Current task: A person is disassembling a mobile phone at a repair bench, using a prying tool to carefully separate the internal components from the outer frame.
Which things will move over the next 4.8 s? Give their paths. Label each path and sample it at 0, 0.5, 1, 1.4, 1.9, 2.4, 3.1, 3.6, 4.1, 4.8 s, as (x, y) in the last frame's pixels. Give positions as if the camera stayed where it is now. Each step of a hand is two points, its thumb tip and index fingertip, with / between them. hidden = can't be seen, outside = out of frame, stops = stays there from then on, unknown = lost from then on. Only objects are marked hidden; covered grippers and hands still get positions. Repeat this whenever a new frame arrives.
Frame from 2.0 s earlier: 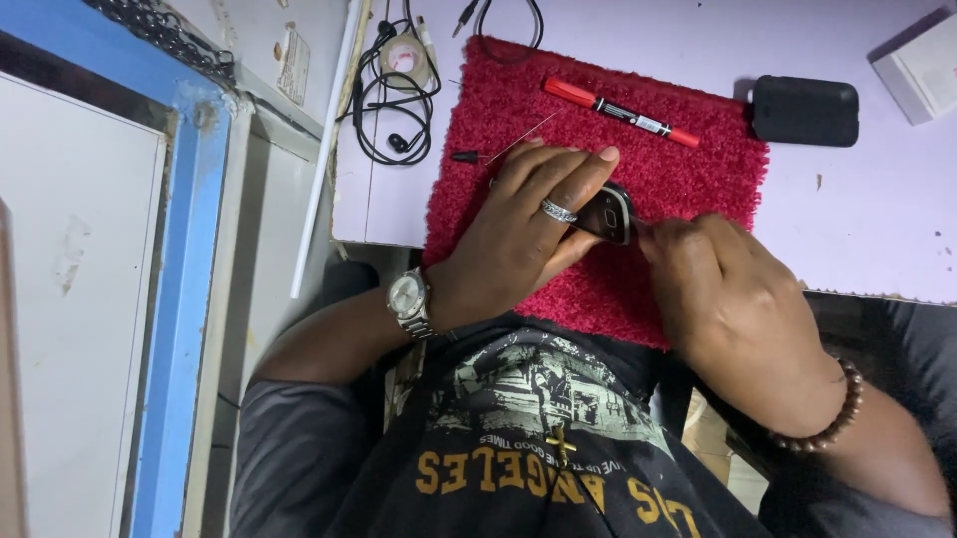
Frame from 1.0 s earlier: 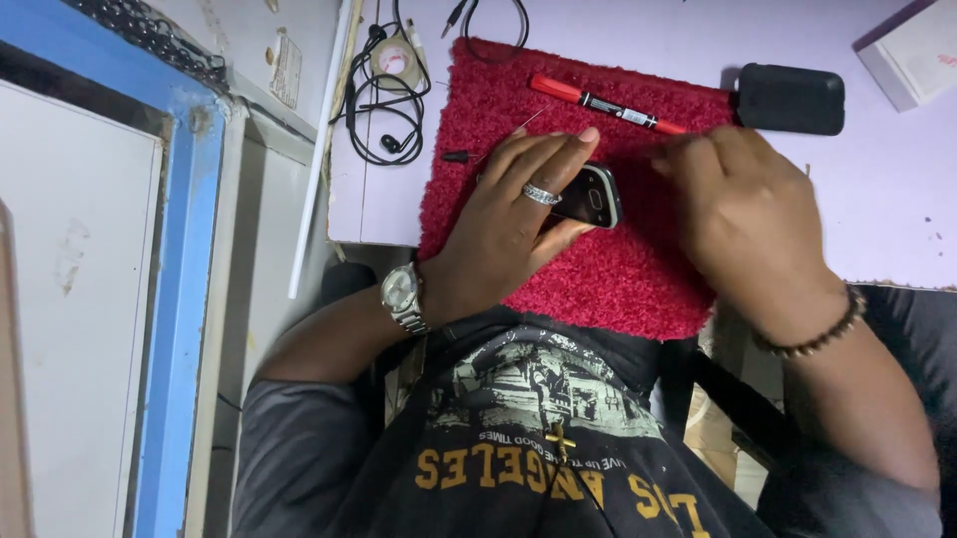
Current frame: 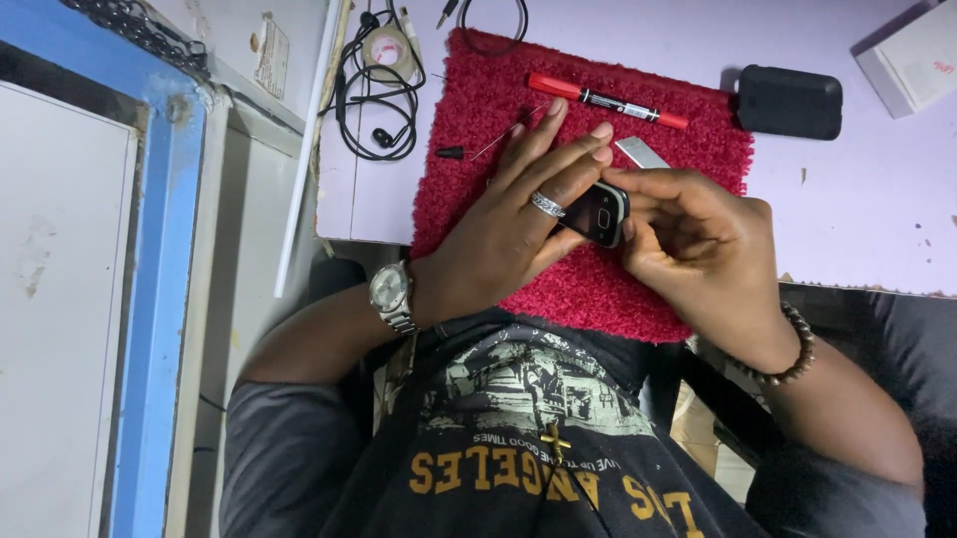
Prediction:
Samsung phone body with screen: (589, 211) (595, 220) (607, 145) (560, 150) (553, 150) (552, 177) (561, 178) (556, 182) (552, 167) (551, 184)
black plastic phone frame: hidden hidden hidden (566, 149) (595, 151) (717, 74) (703, 79) (691, 126) (685, 132) (679, 133)
left hand: (592, 241)/(606, 150) (590, 238)/(614, 168) (596, 246)/(512, 94) (580, 225)/(532, 87) (576, 217)/(538, 87) (562, 209)/(565, 123) (567, 203)/(585, 157) (480, 164)/(576, 108) (558, 215)/(574, 127) (483, 160)/(599, 182)
right hand: (619, 229)/(613, 179) (624, 218)/(625, 201) (666, 198)/(680, 177) (582, 235)/(602, 215) (611, 230)/(637, 195) (802, 112)/(815, 65) (793, 63)/(801, 30) (786, 72)/(781, 54) (750, 80)/(747, 75) (742, 87)/(736, 104)

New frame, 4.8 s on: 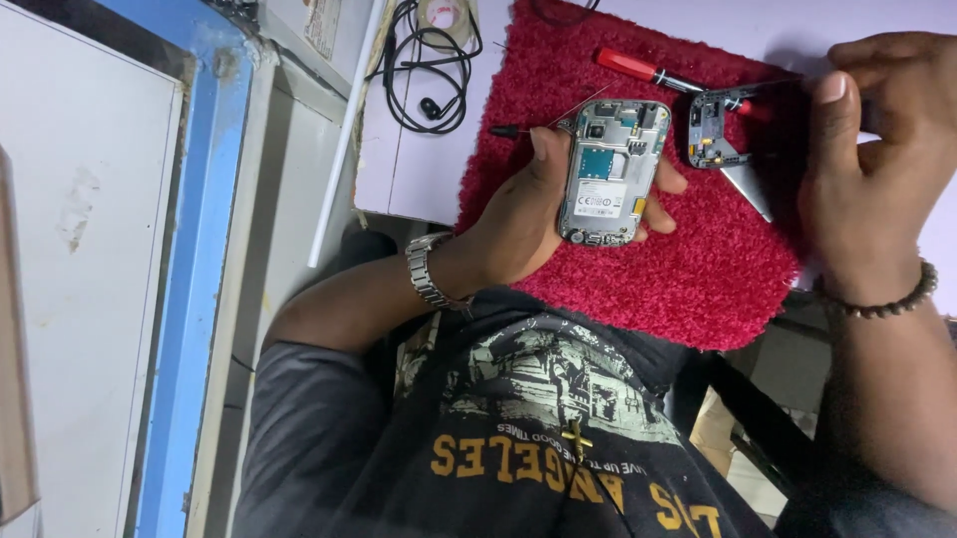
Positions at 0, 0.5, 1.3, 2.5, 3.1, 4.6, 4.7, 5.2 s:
Samsung phone body with screen: (613, 172) (614, 176) (603, 163) (620, 202) (628, 216) (607, 177) (609, 175) (615, 182)
teal and silver phone circuit board: (610, 172) (611, 175) (600, 161) (623, 204) (631, 215) (606, 175) (606, 173) (612, 179)
left hand: (543, 141)/(666, 174) (539, 140)/(666, 178) (605, 186)/(622, 136) (630, 246)/(640, 159) (627, 260)/(648, 155) (608, 181)/(636, 132) (606, 182)/(615, 125) (608, 185)/(631, 115)
right hand: (843, 76)/(826, 95) (834, 80)/(819, 91) (822, 95)/(828, 100) (646, 213)/(656, 218) (659, 205)/(663, 224) (651, 215)/(647, 223) (649, 216)/(646, 226) (645, 229)/(648, 242)

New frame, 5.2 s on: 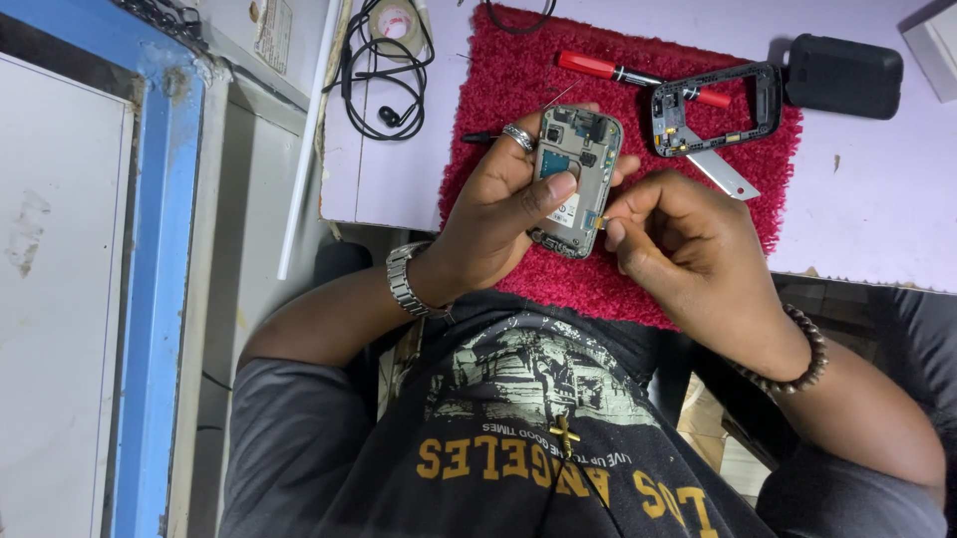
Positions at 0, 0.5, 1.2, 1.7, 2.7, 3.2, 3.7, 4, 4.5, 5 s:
Samsung phone body with screen: (576, 181) (562, 174) (561, 170) (557, 166) (559, 168) (553, 173) (548, 171) (546, 169) stops
teal and silver phone circuit board: (573, 178) (560, 174) (560, 170) (554, 166) (557, 168) (550, 173) (545, 171) (543, 169) stops
flat metal prying blade: (718, 170) (718, 170) (699, 165) (700, 178) (708, 196) (650, 233) (624, 233) (619, 239) (615, 240) (608, 229)
left hand: (567, 184)/(587, 115) (560, 179)/(565, 109) (545, 159)/(594, 111) (496, 139)/(600, 119) (493, 136)/(608, 129) (482, 125)/(614, 157) (474, 125)/(595, 140) (474, 125)/(592, 139) (476, 130)/(591, 135) (483, 128)/(585, 130)
right hand: (609, 225)/(612, 237) (620, 220)/(622, 228) (707, 190)/(732, 165) (713, 217)/(755, 210) (760, 210)/(749, 185) (664, 248)/(673, 230) (641, 257)/(665, 258) (638, 263)/(668, 262) (634, 262)/(657, 266) (621, 249)/(637, 236)

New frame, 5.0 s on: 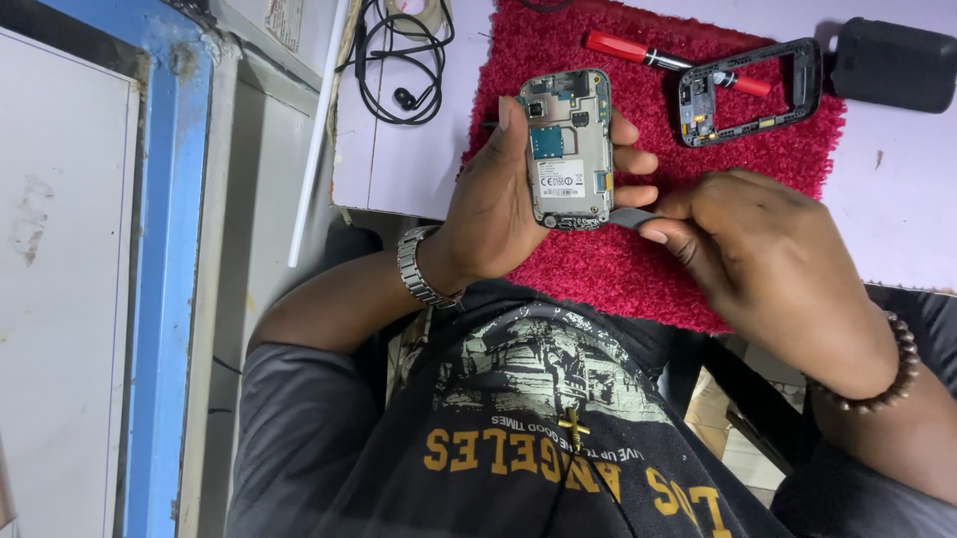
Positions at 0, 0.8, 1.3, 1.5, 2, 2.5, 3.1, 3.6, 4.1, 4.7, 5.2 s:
Samsung phone body with screen: (568, 149) (568, 148) (574, 151) (578, 159) (577, 174) (606, 175) (630, 202) (632, 162) (628, 168) (650, 156) (652, 171)
teal and silver phone circuit board: (565, 149) (559, 149) (554, 149) (553, 158) (548, 165) (581, 174) (600, 210) (599, 178) (622, 170) (647, 161) (648, 182)
flat metal prying blade: (636, 220) (623, 234) (598, 246) (578, 259) (670, 190) (643, 143) stops
left hand: (508, 108)/(618, 114) (556, 144)/(589, 110) (574, 186)/(572, 57) (595, 192)/(585, 69) (577, 202)/(605, 87) (618, 231)/(613, 91) (631, 258)/(620, 97) (618, 206)/(610, 120) (595, 181)/(621, 122) (645, 198)/(659, 184) (639, 211)/(596, 126)
right hand: (647, 241)/(665, 227) (631, 254)/(663, 253) (602, 268)/(641, 280) (586, 280)/(615, 277) (672, 199)/(722, 235) (637, 223)/(620, 235) (633, 222)/(644, 259) (640, 188)/(632, 229) (617, 204)/(603, 229) (653, 195)/(625, 183) (648, 197)/(617, 195)

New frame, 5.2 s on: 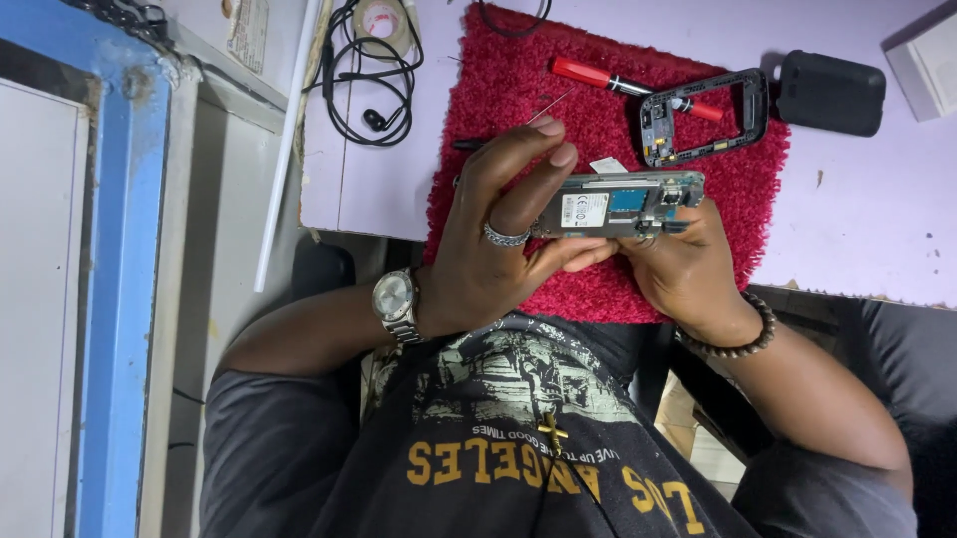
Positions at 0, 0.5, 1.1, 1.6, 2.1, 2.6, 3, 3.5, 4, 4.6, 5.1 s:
Samsung phone body with screen: (616, 197) (624, 229) (652, 201) (653, 198) (654, 201) (651, 200) (659, 201) (670, 191) (660, 170) (651, 176) (656, 179)
teal and silver phone circuit board: (613, 208) (620, 238) (647, 215) (643, 213) (646, 218) (643, 218) (646, 226) (648, 236) (640, 226) (520, 89) (541, 109)
left hand: (605, 233)/(563, 158) (601, 242)/(547, 162) (595, 283)/(532, 200) (564, 221)/(537, 207) (569, 224)/(542, 213) (564, 224)/(540, 214) (567, 226)/(543, 215) (577, 241)/(545, 228) (563, 233)/(536, 228) (533, 152)/(478, 124) (549, 164)/(520, 189)
right hand: (613, 222)/(584, 220) (612, 232)/(596, 207) (642, 224)/(611, 202) (641, 226)/(601, 200) (634, 220)/(614, 183) (636, 227)/(612, 208) (657, 241)/(618, 185) (634, 233)/(622, 169) (663, 200)/(667, 243) (663, 214)/(629, 252) (669, 213)/(631, 260)

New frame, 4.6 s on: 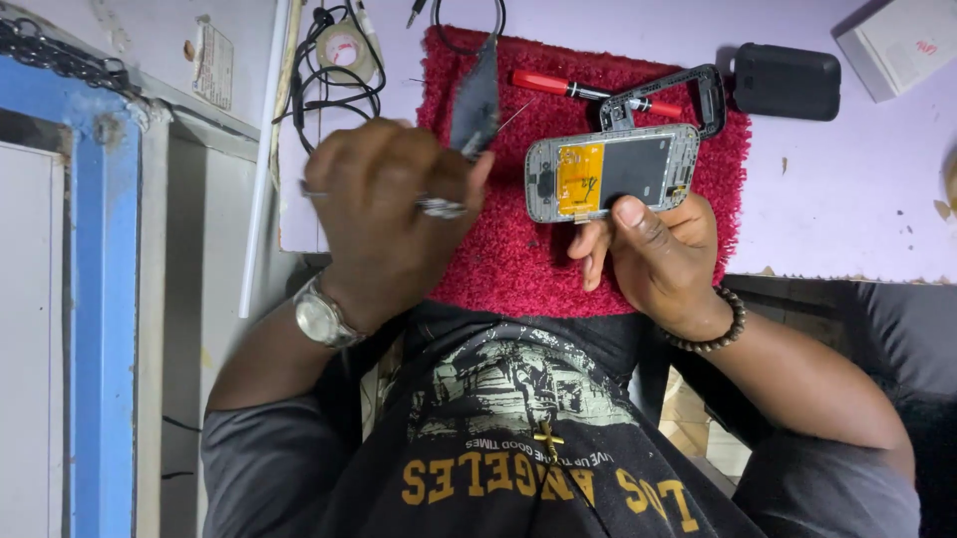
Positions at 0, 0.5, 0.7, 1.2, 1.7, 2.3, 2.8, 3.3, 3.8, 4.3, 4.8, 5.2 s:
Samsung phone body with screen: (612, 175) (617, 177) (615, 179) (623, 177) (532, 140) (550, 157) (589, 172) (601, 164) (541, 212) (526, 189) (522, 195) (500, 185)
teal and silver phone circuit board: (476, 102) (499, 119) (500, 120) (486, 118) stops
left hand: (496, 160)/(436, 138) (512, 171)/(488, 197) (504, 169)/(490, 192) (536, 160)/(545, 141) (477, 162)/(521, 144) (479, 170)/(535, 161) (533, 205)/(548, 183) (572, 223)/(587, 203) (557, 244)/(581, 178) (509, 184)/(537, 140) (477, 169)/(536, 164) (472, 167)/(532, 102)
right hand: (626, 211)/(599, 251) (631, 209)/(602, 258) (630, 210)/(605, 253) (632, 207)/(610, 253) (701, 194)/(582, 260) (682, 194)/(572, 249) (654, 210)/(569, 205) (619, 206)/(607, 241) (572, 248)/(570, 224) (567, 221)/(571, 212) (560, 221)/(563, 222) (572, 269)/(570, 247)

